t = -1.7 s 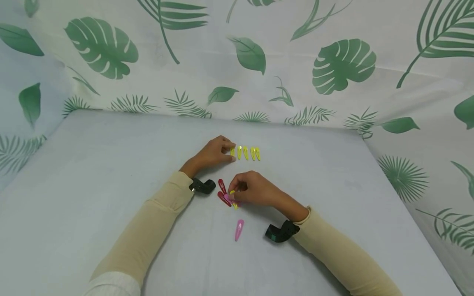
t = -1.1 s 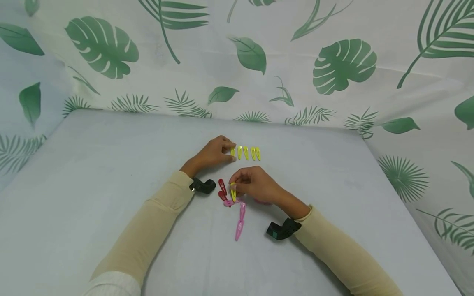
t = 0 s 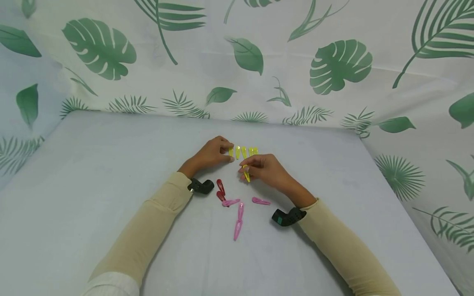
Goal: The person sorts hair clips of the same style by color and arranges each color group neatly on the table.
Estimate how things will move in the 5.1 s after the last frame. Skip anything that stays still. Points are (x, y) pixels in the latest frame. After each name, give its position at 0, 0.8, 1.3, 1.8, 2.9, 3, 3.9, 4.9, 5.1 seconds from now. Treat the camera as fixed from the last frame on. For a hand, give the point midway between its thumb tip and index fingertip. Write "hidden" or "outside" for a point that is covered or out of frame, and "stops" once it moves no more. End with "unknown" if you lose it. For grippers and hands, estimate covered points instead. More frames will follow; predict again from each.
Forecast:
yellow hair clip: (246, 173) (259, 164) (265, 158) (262, 155) stops
left hand: (241, 152) (241, 152) (241, 152) (241, 151) (242, 151) (241, 151) (244, 151) (242, 185) (240, 192)
right hand: (250, 168) (264, 158) (270, 152) (269, 150) (268, 149) (268, 148) (271, 145) (265, 170) (264, 179)

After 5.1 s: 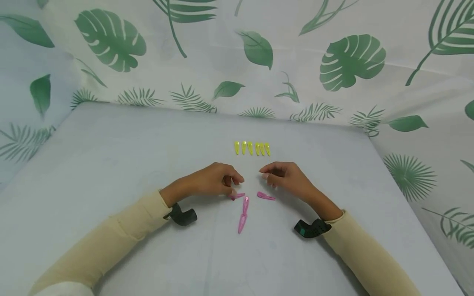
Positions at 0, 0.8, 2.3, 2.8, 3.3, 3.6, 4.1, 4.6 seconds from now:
pink hair clip: (238, 196) (240, 197) (234, 174) (233, 162) (236, 164) (239, 161) (237, 162) (236, 165)
pink hair clip: (266, 197) (266, 197) (261, 195) (263, 180) (262, 168) (255, 164) (247, 163) (244, 164)
left hand: (246, 188) (248, 190) (246, 171) (244, 159) (248, 160) (249, 157) (247, 157) (247, 160)
right hand: (270, 175) (269, 184) (267, 194) (269, 180) (266, 162) (261, 159) (255, 158) (253, 159)

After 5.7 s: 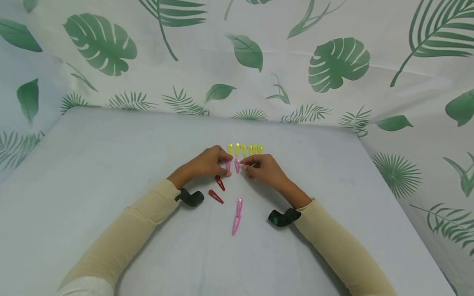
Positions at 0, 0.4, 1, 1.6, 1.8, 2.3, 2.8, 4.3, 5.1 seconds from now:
pink hair clip: (239, 206) (239, 206) (239, 206) (240, 208) (239, 207) (242, 197) (242, 196) (252, 170) (246, 167)
right hand: (251, 166) (251, 179) (248, 193) (243, 202) (244, 203) (247, 195) (244, 192) (256, 165) (251, 161)

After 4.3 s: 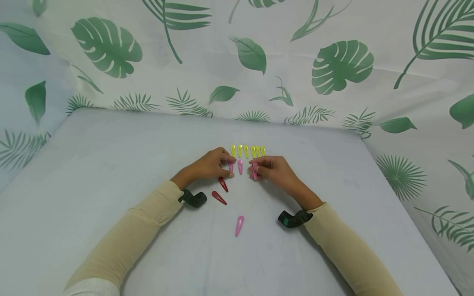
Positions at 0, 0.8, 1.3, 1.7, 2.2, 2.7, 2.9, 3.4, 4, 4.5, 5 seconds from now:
right hand: (259, 167) (254, 162) (254, 162) (255, 162) (256, 161) (256, 161) (257, 161) (258, 167) (259, 184) (257, 205) (249, 212)

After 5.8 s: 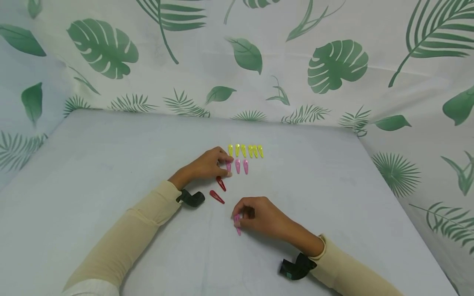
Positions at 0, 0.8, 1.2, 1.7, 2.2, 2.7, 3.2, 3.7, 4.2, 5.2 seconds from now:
pink hair clip: (238, 224) (240, 211) (246, 202) (253, 185) (256, 172) (254, 167) stops
left hand: (240, 167) (240, 167) (240, 167) (241, 167) (240, 167) (240, 167) (241, 167) (241, 167) (242, 166) (225, 161)
right hand: (242, 220) (244, 205) (250, 199) (256, 181) (260, 167) (260, 162) (260, 161) (260, 161) (260, 157) (237, 176)

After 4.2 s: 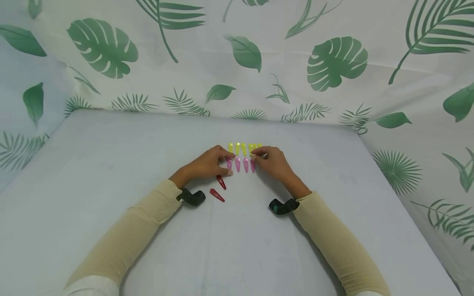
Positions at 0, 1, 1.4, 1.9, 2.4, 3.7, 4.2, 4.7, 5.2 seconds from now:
red hair clip: (221, 182) (221, 182) (221, 182) (224, 180) (233, 181) (240, 181) (240, 180) stops
red hair clip: (217, 195) (217, 195) (217, 195) (217, 195) (218, 195) (228, 191) (224, 182) (226, 182) (230, 179)
left hand: (242, 165) (225, 160) (218, 158) (221, 166) (223, 186) (237, 188) (236, 176) (239, 175) (241, 174)
right hand: (260, 156) (237, 174) (229, 176) (230, 179) (238, 178) (245, 178) stops

